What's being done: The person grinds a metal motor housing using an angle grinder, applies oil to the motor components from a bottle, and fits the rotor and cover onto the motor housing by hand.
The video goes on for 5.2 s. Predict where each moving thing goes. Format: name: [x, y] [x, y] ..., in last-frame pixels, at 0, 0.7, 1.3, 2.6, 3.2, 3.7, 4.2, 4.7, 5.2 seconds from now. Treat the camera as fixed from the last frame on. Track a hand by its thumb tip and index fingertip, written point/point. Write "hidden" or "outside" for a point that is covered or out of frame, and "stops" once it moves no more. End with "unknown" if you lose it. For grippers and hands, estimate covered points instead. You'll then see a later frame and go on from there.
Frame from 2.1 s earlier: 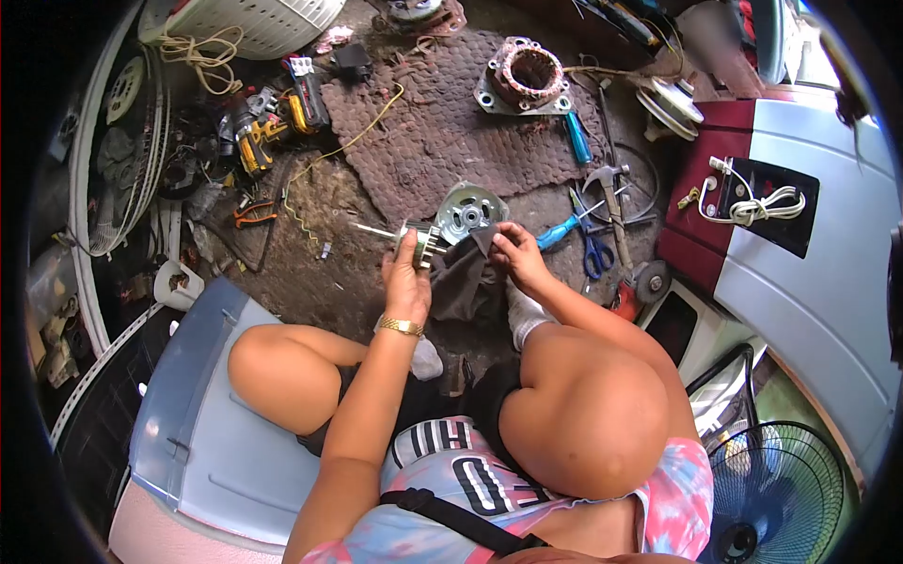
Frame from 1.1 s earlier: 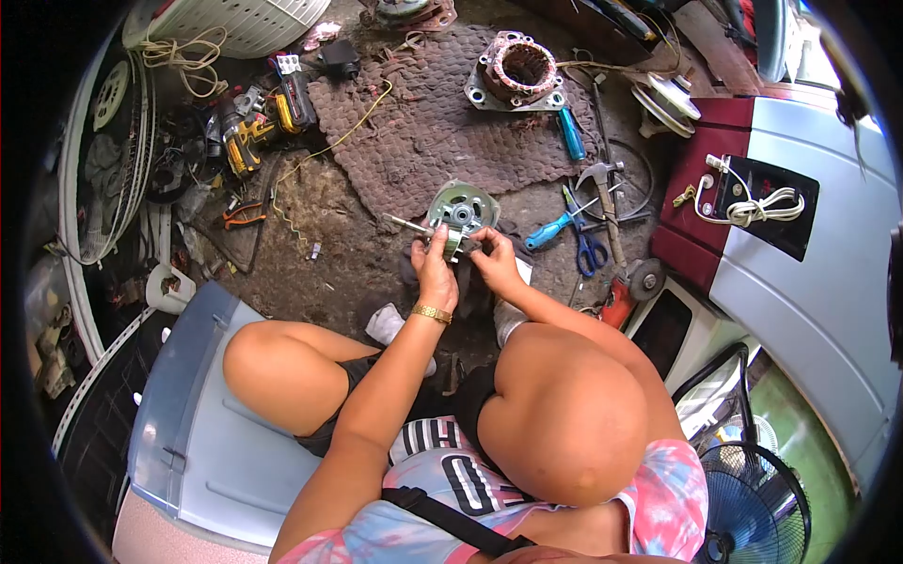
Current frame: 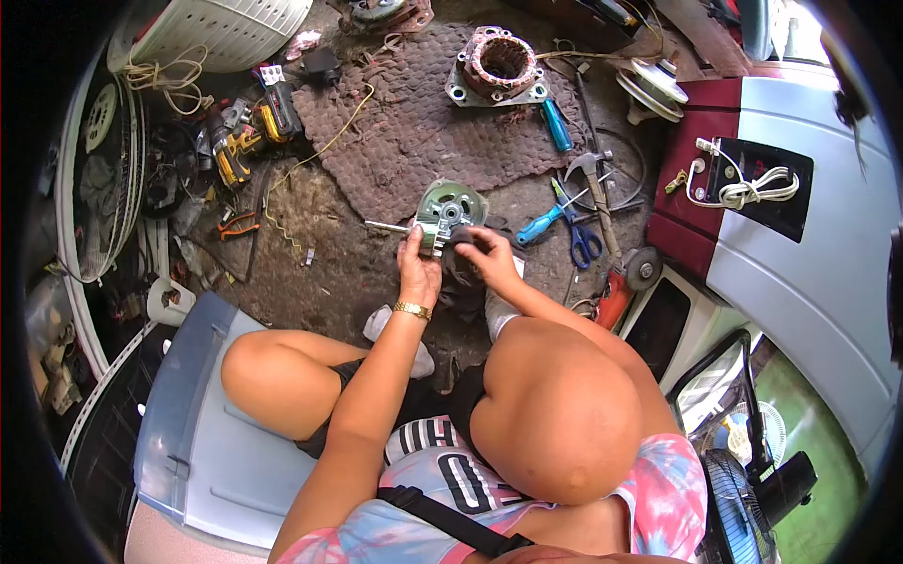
metal rotor with shaft: [426, 237] [349, 221] [266, 229] [292, 178] [295, 172] [302, 163] [348, 146] [535, 61] [512, 43]
dark gray rag: [463, 275] [431, 275] [439, 276] stops
black oil bottle: [319, 65] [319, 65] [309, 63] [323, 102] [341, 92] [393, 75] [495, 168] [502, 181] [502, 181]
left hand: [415, 226]/[421, 219] [328, 216]/[336, 204] [240, 223]/[256, 204] [262, 165]/[281, 156] [266, 162]/[288, 150] [272, 158]/[293, 142] [356, 135]/[331, 123] [522, 87]/[499, 27] [471, 65]/[452, 55]
right hand: [457, 247]/[458, 235] [466, 295]/[451, 276] [311, 75]/[316, 48] [317, 145]/[324, 57] [326, 131]/[343, 45] [378, 99]/[408, 42] [472, 131]/[484, 98] [538, 88]/[549, 35] [515, 64]/[521, 27]

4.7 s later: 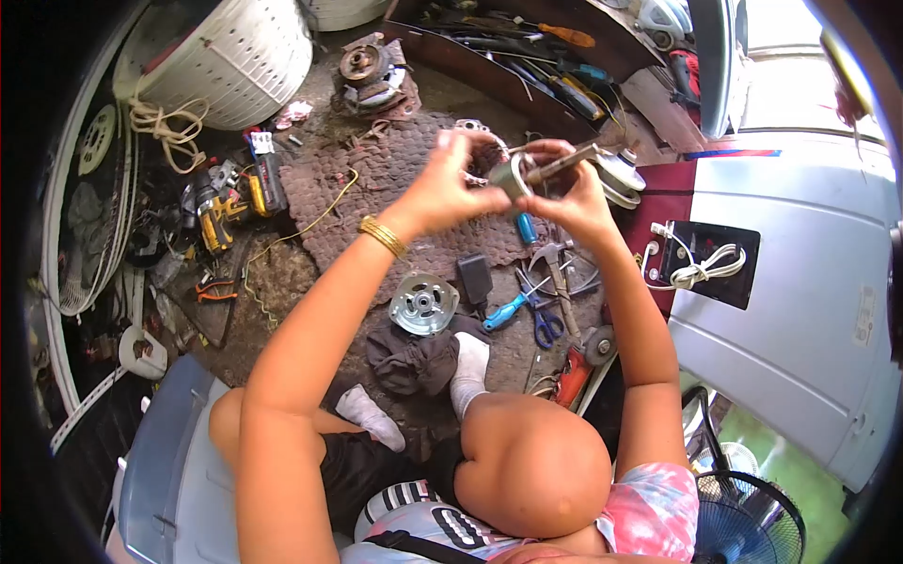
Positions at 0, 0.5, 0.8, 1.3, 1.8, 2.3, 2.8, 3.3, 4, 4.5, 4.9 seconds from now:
metal rotor with shaft: [516, 178] [492, 151] [489, 153] [480, 155] [480, 157] [478, 160] [478, 164] [398, 212] stops
motor housing with copper windings: [480, 152] [474, 163] [472, 164] [470, 163] [470, 164] [472, 165] [474, 167] [392, 210] stops
crumpled pink and white wrapper: [292, 114] [292, 114] [292, 114] [292, 114] [292, 114] [292, 114] [292, 114] [292, 114] [301, 110] [310, 110] [364, 129]
left hand: [503, 202]/[487, 140] [452, 163]/[434, 149] [455, 164]/[437, 148] [454, 165]/[437, 149] [455, 165]/[438, 149] [455, 165]/[439, 149] [464, 162]/[444, 154] [390, 226]/[376, 213] [297, 128]/[297, 116] [303, 98]/[301, 93] [326, 129]/[339, 135]
right hand: [518, 206]/[530, 151] [494, 169]/[503, 132] [491, 172]/[495, 137] [481, 171]/[488, 143] [482, 170]/[488, 143] [488, 155]/[487, 141] [479, 154]/[497, 153] [413, 219]/[412, 213] [382, 225]/[405, 217] [384, 214]/[398, 183] [382, 151]/[376, 136]

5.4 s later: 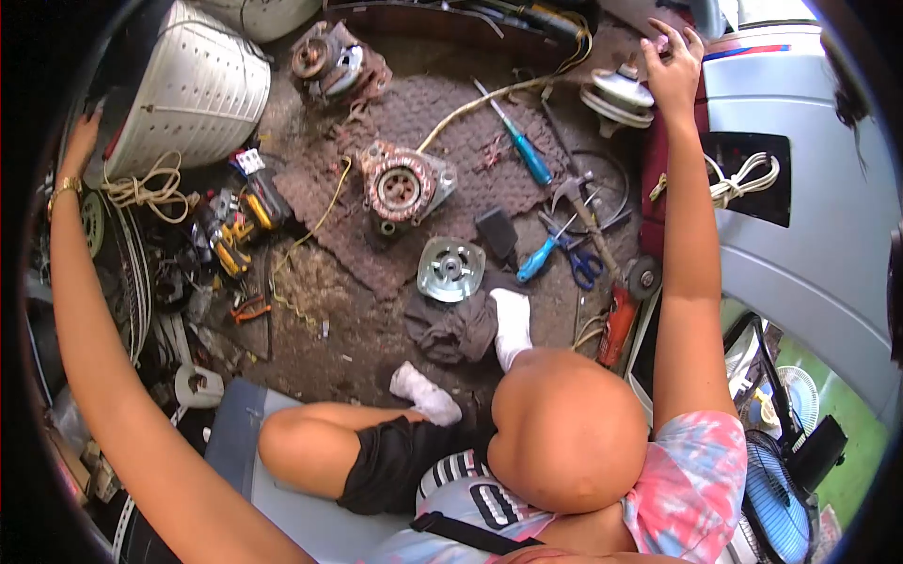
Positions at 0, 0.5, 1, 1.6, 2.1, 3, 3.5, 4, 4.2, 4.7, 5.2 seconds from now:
black oil bottle: [495, 233] [495, 233] [511, 208] [496, 220] [500, 214] [496, 212] [490, 214] [432, 148] [429, 148] [440, 144] [437, 137]
round metal motor cover: [450, 269] [450, 269] [461, 270] [462, 267] [461, 263] [461, 259] [452, 260] [427, 277] [429, 274] [428, 275] [439, 265]
right hand: [644, 40]/[648, 20] [523, 234]/[534, 215] [516, 212]/[519, 200] [497, 235]/[502, 207] [502, 231]/[509, 203] [497, 225]/[504, 198] [497, 221]/[502, 198] [437, 161]/[451, 132] [431, 167]/[447, 133] [442, 157]/[452, 129] [443, 150]/[450, 123]

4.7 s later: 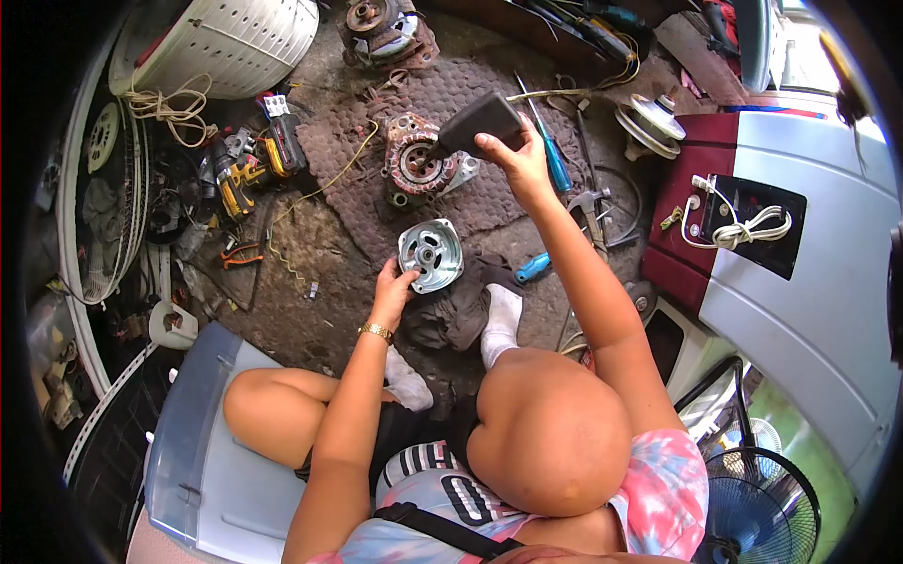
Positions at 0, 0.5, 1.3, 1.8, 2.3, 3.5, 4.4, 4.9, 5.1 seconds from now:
black oil bottle: [480, 125] [480, 119] [330, 115] hidden hidden hidden hidden hidden hidden
round metal motor cover: [430, 255] [443, 247] [298, 265] [318, 266] [513, 185] [411, 165] [415, 158] [430, 160] [442, 158]
left hand: [417, 271]/[413, 256] [426, 265]/[419, 241] [277, 304]/[270, 287] [300, 308]/[314, 295] [366, 172]/[367, 171] [389, 158]/[397, 157] [392, 159]/[397, 161] [404, 178]/[403, 178] [401, 175]/[401, 177]
right hand: [477, 138]/[492, 116] [480, 132]/[491, 109] [320, 113]/[354, 77] [334, 208]/[289, 224] [502, 224]/[522, 137] [424, 206]/[416, 111] [420, 204]/[430, 108] [427, 200]/[448, 101] [444, 192]/[455, 95]

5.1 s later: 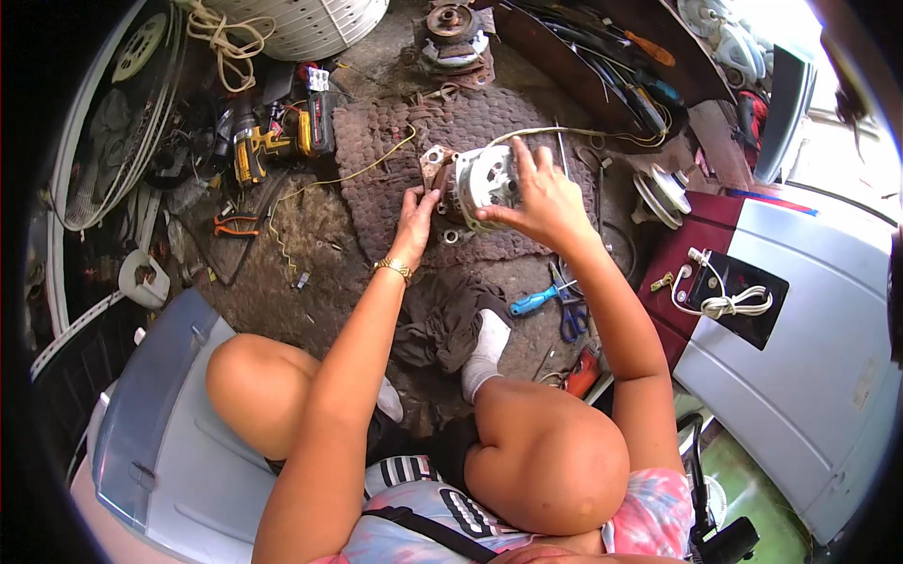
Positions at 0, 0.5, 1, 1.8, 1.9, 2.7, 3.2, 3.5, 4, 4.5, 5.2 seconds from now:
round metal motor cover: [490, 185] [480, 191] [465, 186] [471, 193] [472, 194] [468, 190] [468, 190] [468, 190] [439, 197] [497, 201] [406, 229]
motor housing with copper windings: [450, 195] [445, 195] [436, 199] [456, 220] [456, 220] [456, 220] [456, 220] [456, 220] [431, 205] [449, 197] [421, 194]
left hand: [437, 189]/[430, 190] [436, 188]/[428, 192] [407, 167]/[427, 164] [462, 152]/[448, 133] [473, 156]/[457, 143] [343, 61]/[332, 39] [288, 217]/[291, 204] [355, 226]/[356, 221] [421, 203]/[416, 196] [417, 207]/[423, 185] [404, 218]/[405, 197]
right hand: [482, 218]/[520, 129] [488, 241]/[490, 150] [482, 240]/[479, 154] [469, 220]/[488, 146] [464, 217]/[488, 150] [538, 209]/[544, 121] [605, 334]/[606, 203] [439, 263]/[417, 134] [448, 231]/[437, 149] [485, 210]/[516, 148] [441, 238]/[450, 164]

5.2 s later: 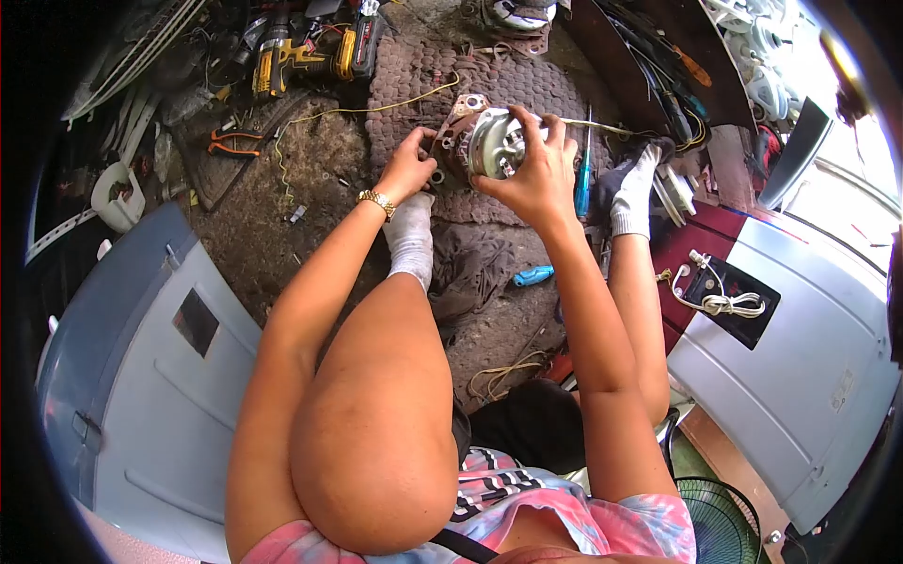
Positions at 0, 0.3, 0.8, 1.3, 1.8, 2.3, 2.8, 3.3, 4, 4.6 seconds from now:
metal rotor with shaft: hidden [479, 144] [479, 144] [481, 144] [483, 145] [483, 145] [488, 158] [441, 161] [461, 161] [495, 177]
round metal motor cover: [499, 145] [677, 71] [555, 175] [593, 173] [593, 173] [593, 173] [593, 173] [550, 173] [576, 197] [588, 180]
motor housing with copper windings: [461, 138] [476, 143] [487, 146] [488, 142] [488, 145] [485, 144] [503, 127] stops
left hand: [433, 161]/[436, 140] [428, 138]/[417, 108] [468, 170]/[482, 116] [463, 156]/[485, 118] [463, 159]/[486, 118] [465, 159]/[488, 118] [495, 155]/[488, 127] [456, 165]/[450, 141] [468, 166]/[459, 132] [506, 196]/[495, 145]
right hand: [489, 181]/[519, 109] [646, 83]/[695, 19] [515, 193]/[568, 154] [484, 157]/[495, 142] [500, 154]/[519, 132] [494, 152]/[500, 142] [513, 141]/[529, 118] [529, 204]/[546, 151] [562, 210]/[576, 175] [617, 220]/[575, 159]

